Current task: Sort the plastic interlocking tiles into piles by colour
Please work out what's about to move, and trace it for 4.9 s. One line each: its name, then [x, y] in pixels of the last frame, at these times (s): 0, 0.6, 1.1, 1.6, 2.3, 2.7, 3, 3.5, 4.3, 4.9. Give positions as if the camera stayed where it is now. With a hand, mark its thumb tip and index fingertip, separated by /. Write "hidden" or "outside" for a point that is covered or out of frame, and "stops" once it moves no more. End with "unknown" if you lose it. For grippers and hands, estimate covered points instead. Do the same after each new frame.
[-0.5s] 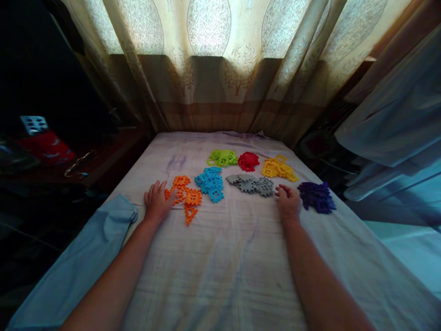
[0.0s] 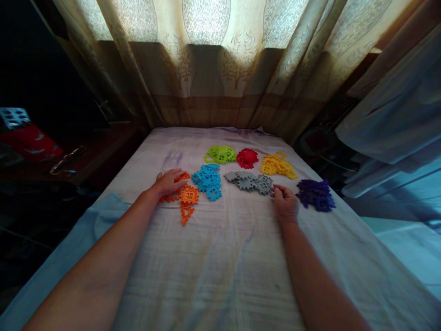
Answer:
orange square frame tile: hidden hidden hidden [255, 208] [267, 211] stops
orange square tile: hidden hidden hidden hidden hidden [219, 220] [220, 219] [223, 211] [274, 200] [276, 205]
left hand: [185, 180]/[185, 173] [183, 202]/[183, 192] [186, 215]/[186, 203] [180, 209]/[181, 204] [169, 207]/[173, 203] [172, 209]/[175, 205] [173, 210]/[176, 205] [175, 210]/[178, 207] stops
right hand: [275, 187]/[272, 186] [204, 208]/[199, 201] [196, 225]/[194, 219] [248, 208]/[244, 198] [231, 218]/[225, 211] [221, 228]/[215, 215] [221, 227]/[215, 216] [227, 217]/[225, 207] [273, 204]/[276, 199] [275, 206]/[274, 201]

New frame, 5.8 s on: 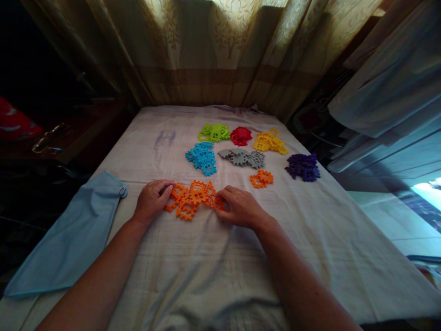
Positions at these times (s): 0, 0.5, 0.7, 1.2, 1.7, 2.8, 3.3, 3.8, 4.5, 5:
orange grid and triangle tiles: [217, 202] [258, 178] [259, 178] [258, 179] [257, 181] hidden hidden hidden hidden hidden
orange square frame tile: [198, 190] [198, 190] [198, 190] [198, 190] [200, 192] [265, 177] [265, 177] [265, 176] hidden hidden
orange triangle tile: [210, 188] [210, 188] [210, 188] [210, 188] [210, 188] [210, 188] [210, 188] [218, 192] [223, 196] [263, 177]
right hand: [219, 211]/[218, 202] [253, 182]/[256, 174] [253, 181]/[259, 176] [239, 181]/[241, 176] [203, 204]/[202, 191] [266, 182]/[270, 178] [252, 180]/[250, 178] [219, 198]/[216, 191] [219, 198]/[224, 194] [256, 177]/[259, 177]

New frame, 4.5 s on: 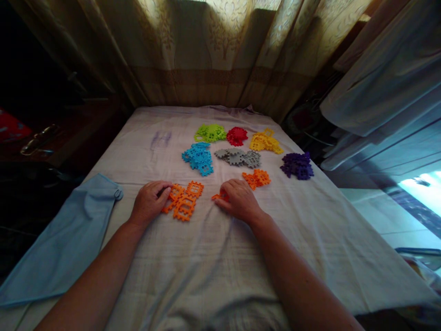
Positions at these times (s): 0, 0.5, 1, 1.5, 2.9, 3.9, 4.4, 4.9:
orange triangle tile: [220, 196] [259, 177] [256, 178] hidden hidden hidden hidden hidden
orange square frame tile: [194, 189] [194, 189] [194, 189] [194, 189] [233, 177] [260, 180] [261, 183] hidden
orange square frame tile: [184, 210] [184, 210] [184, 210] [184, 210] [184, 210] [184, 210] [194, 214] [231, 179]
orange square grid tile: [176, 193] [176, 193] [176, 193] [176, 193] hidden hidden [185, 198] [186, 194]
left hand: [170, 189]/[173, 188] [170, 189]/[173, 188] [170, 188]/[173, 187] [172, 189]/[174, 188] [193, 217]/[193, 196] [194, 217]/[193, 194] [189, 208]/[190, 189] [188, 219]/[190, 196]
right hand: [216, 198]/[221, 194] [252, 177]/[255, 176] [250, 178]/[254, 175] [208, 201]/[204, 184] [240, 176]/[235, 173] [264, 174]/[258, 173] [192, 222]/[198, 205] [228, 186]/[234, 179]

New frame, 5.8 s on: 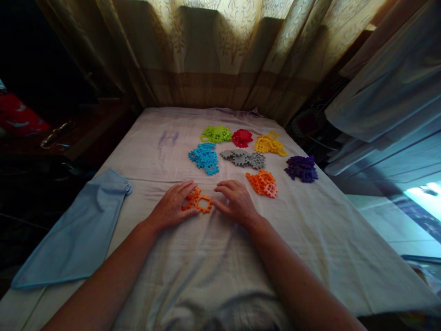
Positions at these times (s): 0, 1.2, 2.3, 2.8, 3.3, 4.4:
orange square frame tile: [203, 204] [268, 178] [267, 182] hidden hidden hidden
orange square frame tile: [187, 202] [185, 202] [220, 188] [271, 178] hidden hidden
orange square grid tile: [195, 193] [192, 191] [192, 191] [192, 191] [195, 192] [252, 179]
left hand: [198, 210]/[196, 185] [182, 200]/[180, 194] [196, 200]/[193, 185] [192, 201]/[188, 188] [192, 201]/[191, 188] [193, 198]/[195, 183]
right hand: [213, 200]/[214, 192] [263, 178]/[267, 174] [223, 189]/[220, 182] [266, 175]/[265, 173] [255, 176]/[252, 172] [256, 177]/[253, 173]

